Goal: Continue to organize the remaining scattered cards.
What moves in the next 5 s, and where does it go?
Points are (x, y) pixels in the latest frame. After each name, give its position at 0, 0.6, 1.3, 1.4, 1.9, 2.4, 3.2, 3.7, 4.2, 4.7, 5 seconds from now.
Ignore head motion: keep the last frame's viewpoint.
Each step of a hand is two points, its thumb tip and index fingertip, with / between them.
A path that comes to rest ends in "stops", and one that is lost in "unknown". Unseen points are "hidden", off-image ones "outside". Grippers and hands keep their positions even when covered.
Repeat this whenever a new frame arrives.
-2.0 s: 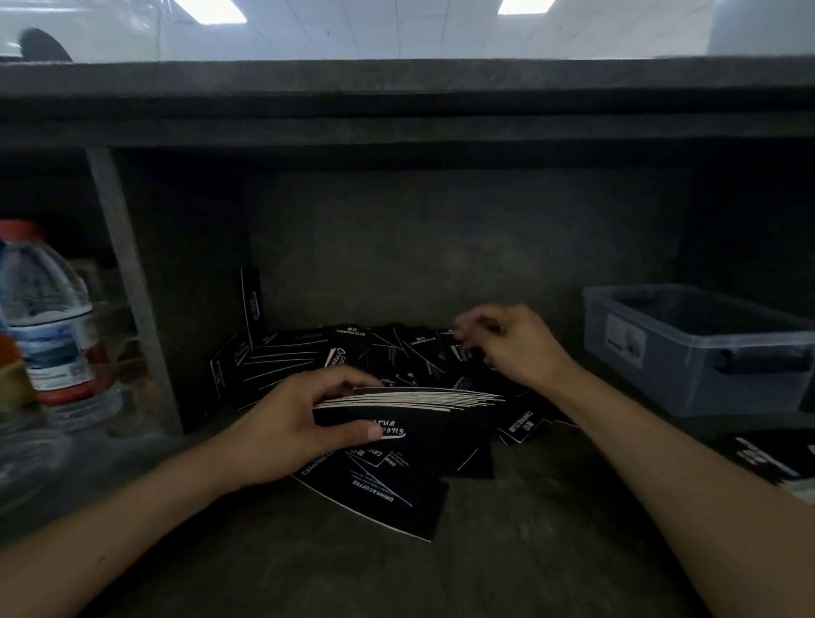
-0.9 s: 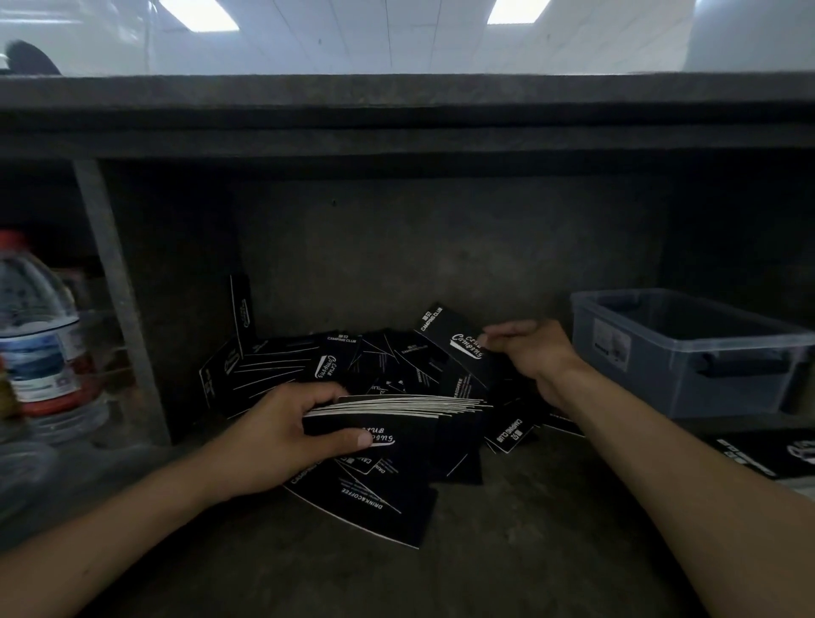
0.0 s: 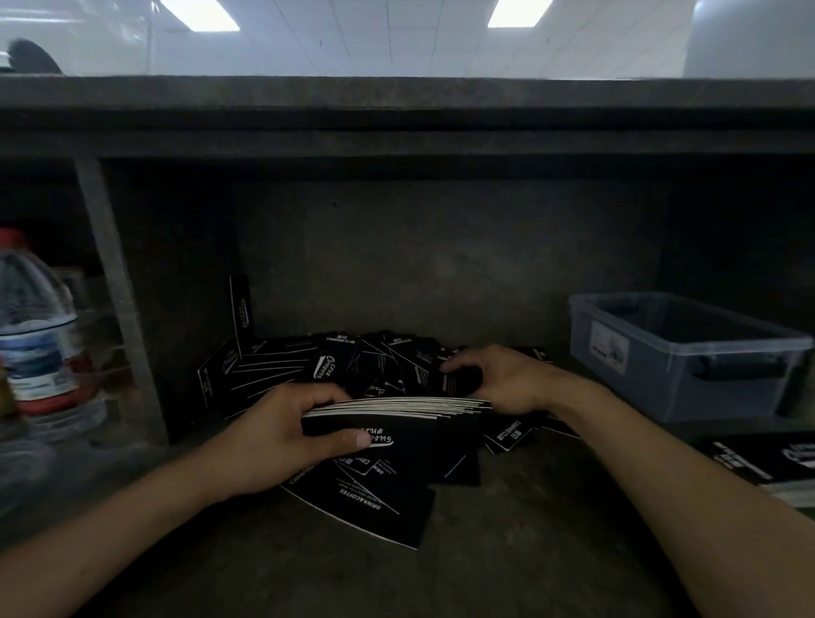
black printed card: hidden hidden (443, 348) (455, 315) hidden hidden hidden hidden hidden hidden hidden
black printed card: hidden hidden hidden hidden hidden hidden hidden hidden (458, 322) (460, 346) hidden
left hand: (366, 437)/(369, 423) (366, 445)/(353, 353) (365, 436)/(374, 414) (367, 438)/(377, 405) (365, 436)/(367, 416) (366, 440)/(366, 385) (366, 438)/(351, 406) (367, 439)/(350, 411) (367, 440)/(348, 412) (366, 440)/(349, 410) (367, 440)/(372, 391)
right hand: (450, 409)/(439, 369) (453, 353)/(446, 342) (470, 347)/(457, 337) (488, 311)/(474, 303) (439, 395)/(439, 373) (470, 314)/(463, 315) (420, 388)/(459, 395) (434, 384)/(456, 367) (480, 323)/(473, 310) (451, 344)/(450, 307) (460, 304)/(450, 333)

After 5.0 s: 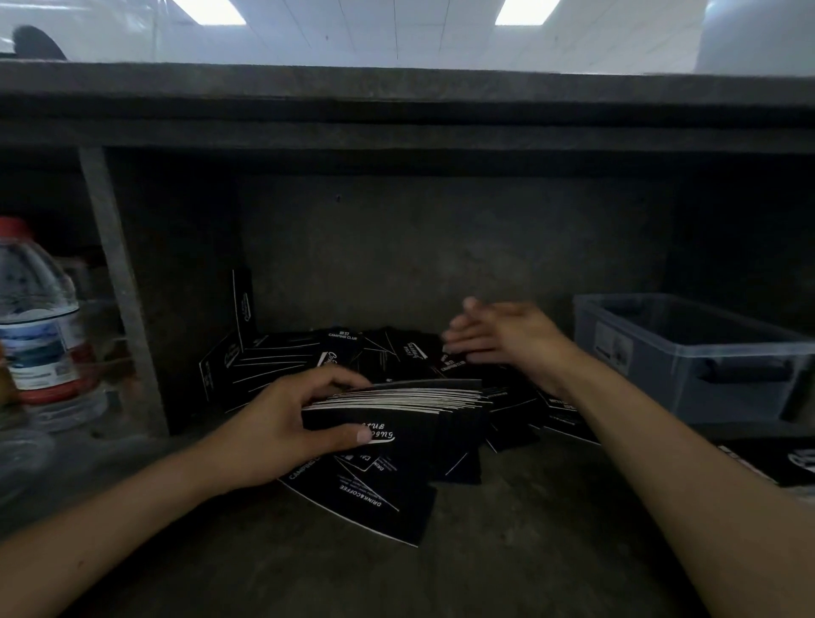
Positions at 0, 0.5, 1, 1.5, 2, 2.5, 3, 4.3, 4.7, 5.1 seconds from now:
black printed card: hidden (520, 351) (461, 336) hidden hidden hidden hidden hidden hidden hidden
black printed card: hidden hidden hidden hidden hidden hidden hidden (480, 385) (474, 357) hidden
left hand: (369, 436)/(374, 387) (368, 432)/(371, 400) (367, 434)/(365, 406) (367, 432)/(372, 403) (367, 439)/(376, 402) (365, 442)/(365, 360) (368, 441)/(376, 395) (368, 440)/(374, 410) (366, 440)/(378, 385) (367, 438)/(376, 406)
right hand: (464, 301)/(453, 331) (540, 342)/(554, 343) (484, 309)/(479, 295) (501, 376)/(455, 359) (473, 379)/(465, 367) (456, 347)/(452, 342) (479, 403)/(459, 377) (460, 351)/(474, 360) (466, 343)/(469, 330) (454, 368)/(480, 378)

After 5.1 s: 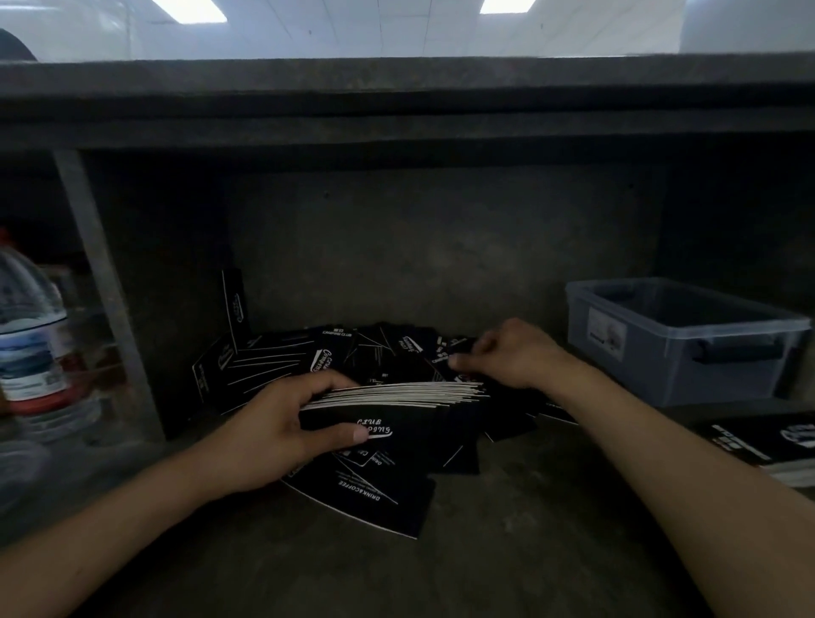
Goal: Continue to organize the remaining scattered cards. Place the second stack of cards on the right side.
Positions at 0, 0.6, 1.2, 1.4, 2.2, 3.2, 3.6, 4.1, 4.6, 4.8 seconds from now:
stack of black cards: (387, 415) (390, 418) (401, 406) (402, 401) (681, 391) (791, 421) stops
left hand: (364, 433)/(372, 401) (365, 438)/(356, 356) (396, 431)/(392, 391) (393, 412)/(404, 382) (644, 386)/(650, 390) (379, 473)/(358, 369) (411, 435)/(367, 366) (360, 412)/(364, 406) (373, 415)/(383, 410) (373, 413)/(381, 411)
right hand: (449, 360)/(475, 369) (418, 380)/(409, 380) (418, 426)/(453, 350) (434, 396)/(440, 354) (745, 361)/(741, 337) (424, 424)/(436, 359) (403, 390)/(400, 364) (411, 321)/(409, 335) (434, 397)/(432, 362) (440, 398)/(428, 366)

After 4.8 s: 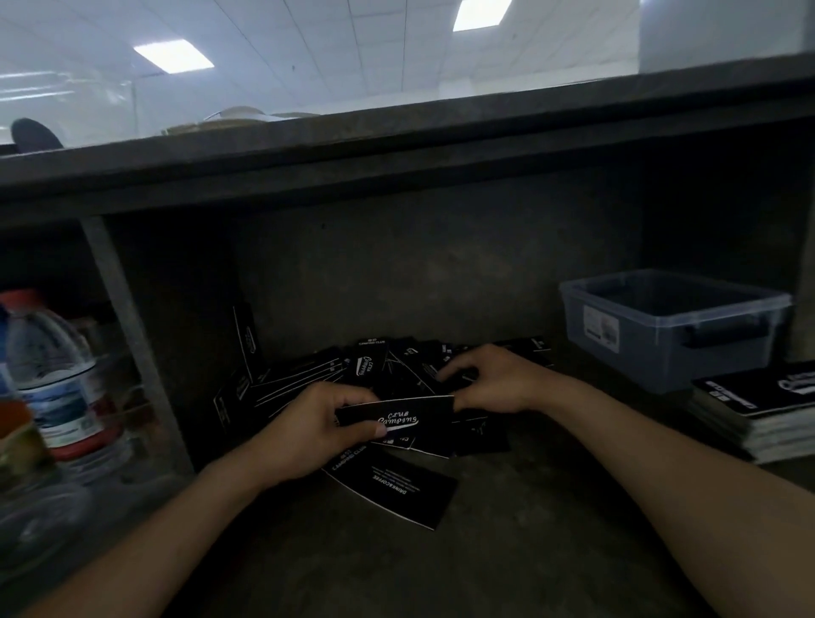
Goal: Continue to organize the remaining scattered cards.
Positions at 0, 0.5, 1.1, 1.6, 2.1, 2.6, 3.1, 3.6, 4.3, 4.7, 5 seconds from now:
thin stack of black cards: (396, 417) (396, 417) (398, 415) (382, 394) (407, 415) (401, 410) (398, 394) (406, 419) stops
black printed card: hidden hidden (462, 331) (401, 357) hidden hidden hidden hidden hidden hidden hidden
black printed card: hidden hidden hidden hidden hidden (470, 331) (447, 346) hidden hidden hidden hidden
left hand: (386, 427)/(393, 424) (386, 428)/(389, 425) (389, 423)/(389, 425) (372, 406)/(340, 384) (395, 430)/(404, 417) (392, 419)/(390, 418) (384, 406)/(373, 403) (396, 437)/(398, 416) (387, 430)/(390, 412) (383, 426)/(382, 416) (386, 436)/(382, 415)
right hand: (448, 407)/(434, 377) (446, 393)/(438, 377) (475, 323)/(468, 280) (453, 365)/(448, 362) (459, 396)/(445, 373) (467, 334)/(486, 270) (466, 314)/(467, 311) (473, 393)/(487, 370) (445, 371)/(430, 376) (458, 391)/(460, 373) (495, 330)/(483, 328)

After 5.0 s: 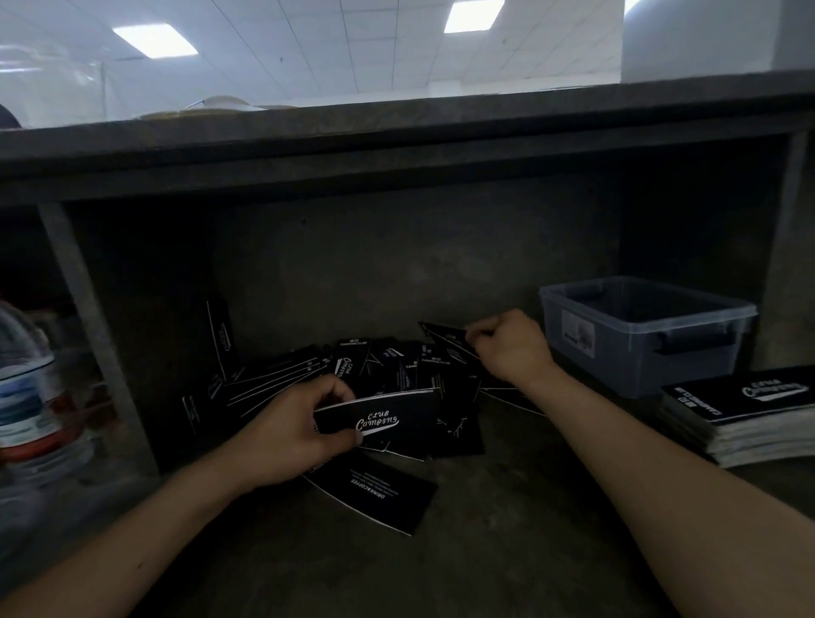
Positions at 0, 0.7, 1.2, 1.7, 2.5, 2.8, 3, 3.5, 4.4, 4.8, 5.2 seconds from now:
black printed card: hidden hidden hidden hidden hidden (438, 373) (425, 350) hidden hidden hidden hidden
black printed card: hidden hidden hidden hidden hidden hidden hidden hidden hidden (431, 373) (413, 373)
left hand: (361, 438)/(358, 416) (368, 440)/(370, 408) (364, 440)/(355, 371) (366, 439)/(358, 426) (370, 432)/(360, 410) (367, 443)/(365, 417) (365, 438)/(350, 417) (361, 451)/(359, 413) (365, 440)/(367, 429) (366, 444)/(351, 422) (354, 438)/(334, 410)
right hand: (473, 332)/(462, 330) (443, 378)/(454, 358) (436, 376)/(420, 379) (453, 393)/(455, 389) (442, 378)/(442, 370) (446, 365)/(449, 367) (450, 338)/(443, 330) (440, 368)/(416, 384) (463, 406)/(453, 371) (458, 360)/(453, 350) (429, 361)/(417, 355)

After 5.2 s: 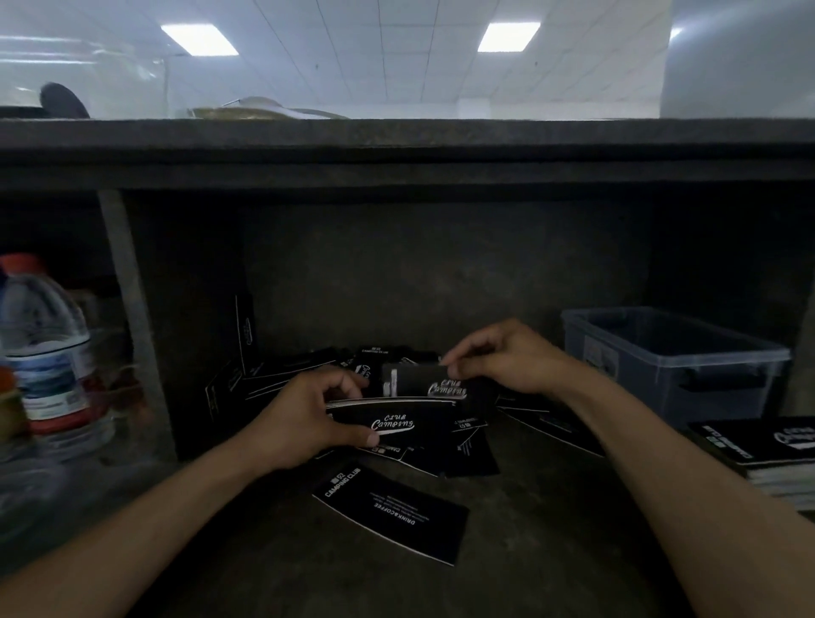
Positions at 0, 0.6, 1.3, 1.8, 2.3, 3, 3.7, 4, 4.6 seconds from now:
black printed card: hidden hidden hidden hidden (470, 349) (439, 379) hidden hidden hidden
black printed card: hidden hidden hidden hidden hidden hidden (477, 353) (471, 339) (417, 376)
left hand: (372, 444)/(355, 415) (372, 437)/(372, 419) (378, 433)/(379, 398) (379, 435)/(388, 406) (381, 439)/(383, 422) (377, 437)/(389, 381) (381, 437)/(385, 418) (381, 438)/(385, 420) (379, 450)/(367, 353)
right hand: (452, 375)/(440, 367) (428, 390)/(447, 383) (497, 327)/(496, 314) (476, 391)/(445, 382) (466, 365)/(469, 343) (465, 355)/(442, 372) (470, 364)/(475, 367) (482, 321)/(477, 329) (416, 365)/(418, 371)

